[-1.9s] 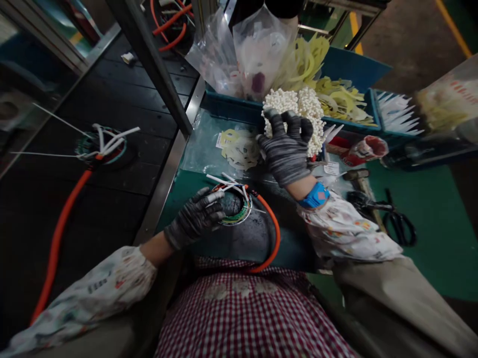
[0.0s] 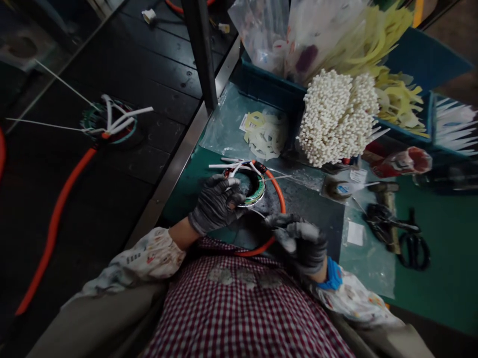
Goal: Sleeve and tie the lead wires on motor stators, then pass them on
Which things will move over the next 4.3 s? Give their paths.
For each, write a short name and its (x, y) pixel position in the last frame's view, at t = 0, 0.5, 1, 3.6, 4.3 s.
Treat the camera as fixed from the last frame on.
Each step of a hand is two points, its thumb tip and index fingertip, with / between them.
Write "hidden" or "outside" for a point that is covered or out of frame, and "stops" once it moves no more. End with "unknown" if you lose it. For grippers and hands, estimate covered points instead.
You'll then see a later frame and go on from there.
stator with orange cable: (246, 184) (246, 184) (243, 187) hidden (248, 206)
small glue bottle: (344, 188) (344, 188) (344, 188) (266, 222) (259, 230)
white tie string: (256, 212) (254, 220) (246, 211) hidden (258, 255)
right hand: (272, 229)/(265, 229) (275, 238)/(258, 236) (245, 190)/(242, 189) (267, 223)/(267, 214) (251, 229)/(247, 221)

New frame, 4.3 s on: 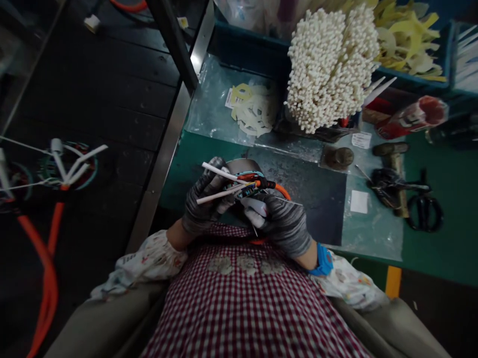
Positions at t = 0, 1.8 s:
stator with orange cable: (240, 185) (262, 165)
small glue bottle: (255, 208) (350, 169)
white tie string: (255, 231) (259, 204)
left hand: (231, 196)/(227, 169) (271, 152)/(265, 138)
right hand: (247, 208)/(242, 201) (336, 173)/(331, 165)

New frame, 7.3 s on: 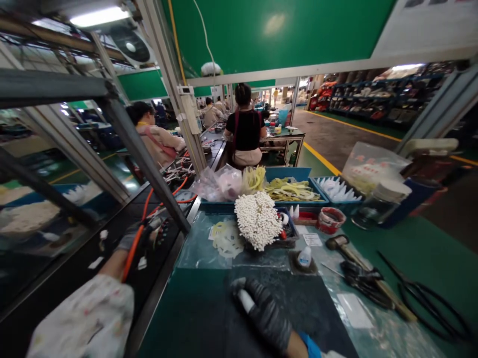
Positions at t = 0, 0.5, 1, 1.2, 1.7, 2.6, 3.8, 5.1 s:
stator with orange cable: hidden (203, 319) (224, 322) (222, 325) (222, 326) (221, 325) (231, 327) (208, 329)
right hand: (235, 289)/(230, 287) outside (269, 317)/(266, 318) (264, 314)/(259, 297) (235, 340)/(232, 333) (258, 316)/(253, 291) outside/(265, 343) (213, 357)/(205, 342)

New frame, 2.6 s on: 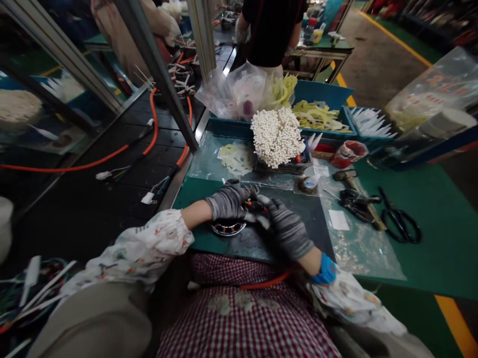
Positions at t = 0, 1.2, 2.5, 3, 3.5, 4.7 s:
stator with orange cable: (229, 217) (238, 217) (222, 214) (227, 213) (228, 215) (232, 226)
left hand: (256, 220)/(252, 203) (256, 221)/(264, 218) (234, 169)/(235, 166) (224, 161)/(224, 158) (234, 240)/(243, 223) (231, 243)/(230, 207)
right hand: (261, 214)/(259, 199) (271, 241)/(267, 227) (227, 229)/(220, 220) (251, 214)/(246, 207) (267, 202)/(258, 201) (229, 247)/(219, 243)

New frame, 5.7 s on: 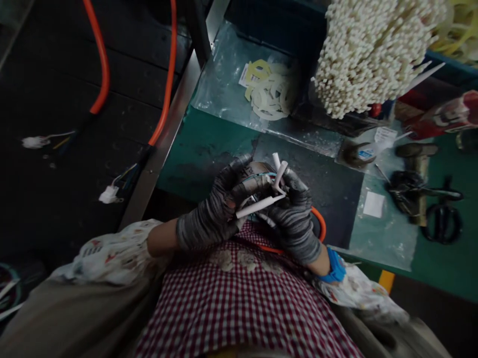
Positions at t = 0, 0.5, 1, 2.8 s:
stator with orange cable: (260, 191) (270, 186) (260, 181) (254, 171)
left hand: (250, 209)/(269, 181) (262, 201)/(283, 176) (261, 197)/(279, 165) (259, 195)/(257, 188)

